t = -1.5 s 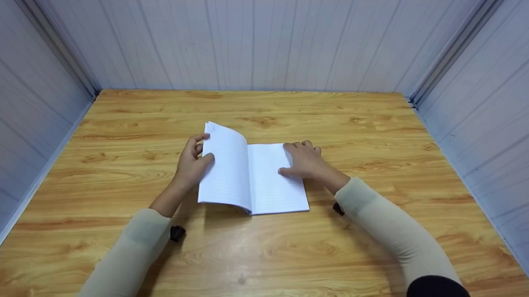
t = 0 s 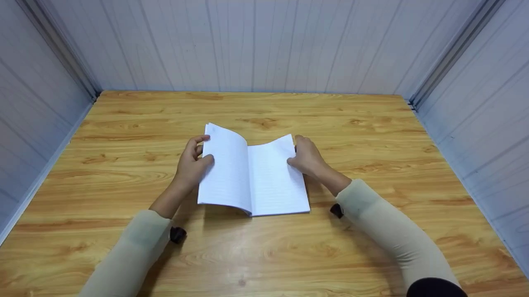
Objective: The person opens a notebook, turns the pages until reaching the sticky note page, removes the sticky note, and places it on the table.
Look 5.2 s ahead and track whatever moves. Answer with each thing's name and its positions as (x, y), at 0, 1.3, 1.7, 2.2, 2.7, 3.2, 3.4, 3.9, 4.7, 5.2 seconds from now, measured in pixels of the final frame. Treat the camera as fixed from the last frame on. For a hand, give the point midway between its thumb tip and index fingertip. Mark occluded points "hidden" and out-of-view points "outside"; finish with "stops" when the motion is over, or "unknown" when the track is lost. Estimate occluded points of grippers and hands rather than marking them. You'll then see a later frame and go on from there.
right hand: (290, 147) (242, 169) (264, 160) (281, 156) (280, 156) (279, 156) (279, 157) (277, 160) (277, 163) (280, 158)

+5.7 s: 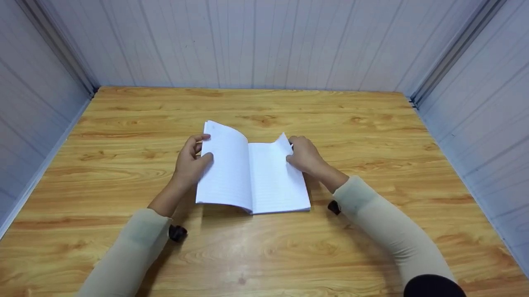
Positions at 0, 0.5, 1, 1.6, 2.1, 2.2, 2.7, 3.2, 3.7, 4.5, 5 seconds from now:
right hand: (286, 148) (260, 153) (248, 168) (273, 151) (286, 154) (286, 154) (285, 155) (287, 153) (287, 153) (289, 146) (265, 147)

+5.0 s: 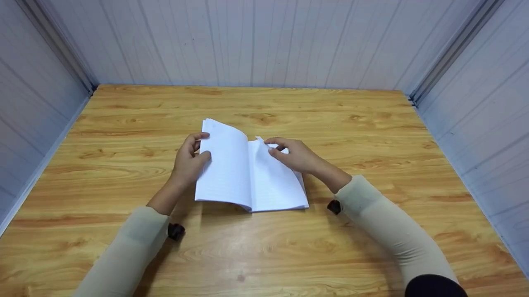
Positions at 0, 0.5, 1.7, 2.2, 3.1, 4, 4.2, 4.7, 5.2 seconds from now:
right hand: (264, 145) (255, 156) (262, 151) (278, 150) stops

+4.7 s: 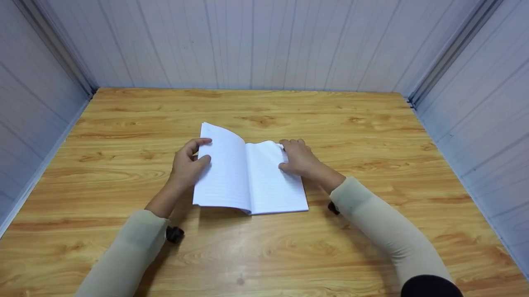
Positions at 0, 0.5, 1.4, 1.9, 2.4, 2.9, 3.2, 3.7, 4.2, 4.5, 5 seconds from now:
green sticky note: hidden hidden hidden (279, 181) (279, 181) (279, 181) (277, 181) (277, 179) (275, 175) (277, 170) (281, 158)
right hand: (276, 152) (276, 151) (276, 141) (255, 151) (243, 169) (260, 177) (269, 181) (269, 178) (269, 175) (272, 170) (278, 156)

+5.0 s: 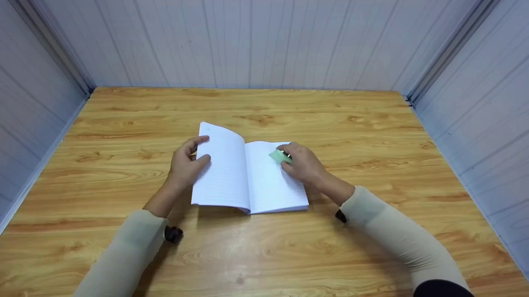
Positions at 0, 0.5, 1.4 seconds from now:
green sticky note: (280, 157) (292, 149) (310, 160)
right hand: (277, 155) (287, 147) (306, 159)

